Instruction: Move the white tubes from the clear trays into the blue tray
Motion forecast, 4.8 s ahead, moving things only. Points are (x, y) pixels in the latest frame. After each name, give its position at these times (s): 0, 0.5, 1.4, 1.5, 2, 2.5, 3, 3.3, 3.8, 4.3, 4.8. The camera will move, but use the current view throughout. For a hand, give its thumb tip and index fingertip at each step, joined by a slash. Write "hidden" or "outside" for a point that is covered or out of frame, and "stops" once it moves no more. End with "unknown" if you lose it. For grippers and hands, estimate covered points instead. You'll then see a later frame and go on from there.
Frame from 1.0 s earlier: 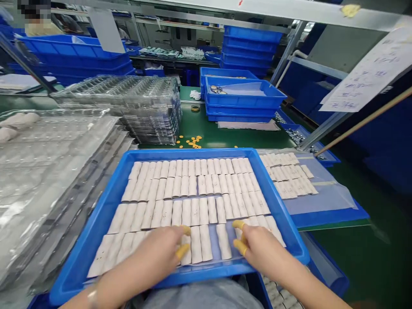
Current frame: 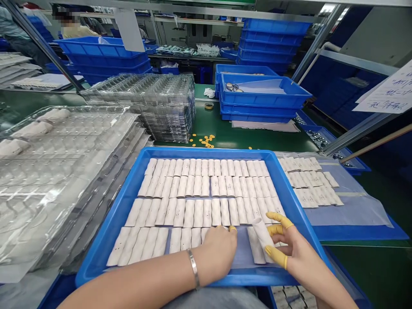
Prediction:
white quilted tube: (222, 241) (211, 238) (199, 248) (198, 246) (201, 240) (205, 239) (208, 240) (206, 239) (205, 237) (207, 240) (206, 236)
white quilted tube: (263, 238) (242, 244) (215, 248) (216, 246) (219, 241) (221, 238) stops
left hand: (237, 255)/(233, 240) (217, 247)/(215, 207) (195, 253)/(202, 209) (196, 246)/(204, 208) (199, 236)/(208, 204) (201, 237)/(209, 205) (204, 240)/(208, 205) (201, 242)/(208, 206) (202, 236)/(206, 202) (204, 243)/(211, 206) (209, 248)/(210, 211)
right hand: (266, 242)/(266, 216) (250, 244)/(239, 213) (230, 250)/(222, 212) (230, 248)/(222, 211) (228, 238)/(221, 208) (232, 234)/(228, 205) (237, 231)/(231, 205) (237, 234)/(231, 206) (237, 234)/(229, 205) (234, 237)/(228, 206) (225, 246)/(226, 215)

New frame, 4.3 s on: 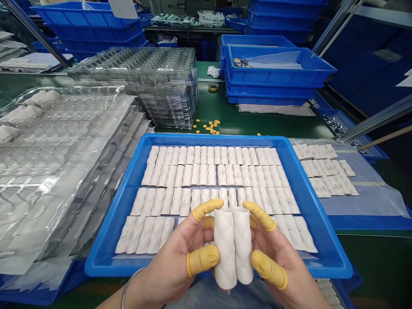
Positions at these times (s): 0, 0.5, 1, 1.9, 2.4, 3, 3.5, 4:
white quilted tube: (225, 249) (220, 239) (224, 249) (223, 238) (225, 252) (226, 253) stops
white quilted tube: (243, 245) (241, 242) (249, 257) (242, 234) (244, 249) (248, 253) stops
left hand: (221, 251)/(225, 204) (223, 251)/(223, 208) (227, 263)/(239, 236) (224, 253)/(220, 208) (219, 268)/(214, 206) (214, 256)/(215, 205) (221, 265)/(221, 207) (221, 263)/(222, 208)
right hand: (258, 245)/(246, 204) (245, 252)/(242, 213) (239, 263)/(242, 239) (245, 248)/(252, 218) (257, 259)/(253, 212) (265, 256)/(254, 208) (267, 259)/(254, 207) (265, 253)/(254, 208)

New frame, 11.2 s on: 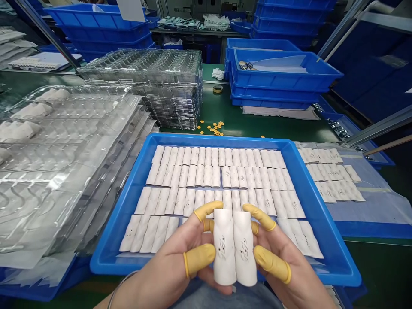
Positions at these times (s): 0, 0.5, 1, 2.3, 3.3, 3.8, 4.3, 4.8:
white quilted tube: (245, 248) (241, 244) (241, 247) (244, 244) (243, 242) (247, 259) (249, 258) (249, 255)
left hand: (223, 245)/(228, 206) (220, 243)/(223, 201) (223, 261)/(223, 207) (223, 244)/(229, 208) (219, 243)/(222, 203) (225, 252)/(236, 231) (227, 259)/(237, 236) (223, 254)/(232, 233)
right hand: (257, 241)/(244, 206) (251, 240)/(240, 204) (253, 254)/(241, 205) (253, 238)/(246, 203) (256, 238)/(246, 204) (237, 257)/(237, 237) (236, 259)/(238, 236) (241, 256)/(243, 241)

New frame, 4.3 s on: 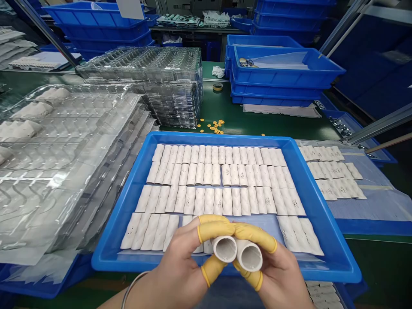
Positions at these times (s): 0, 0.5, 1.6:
white quilted tube: (248, 254) (249, 252) (243, 241)
left hand: (226, 255)/(236, 232) (222, 251)/(231, 229) (224, 261)/(216, 201)
right hand: (236, 256)/(237, 233) (240, 253)/(242, 237) (256, 236)/(252, 206)

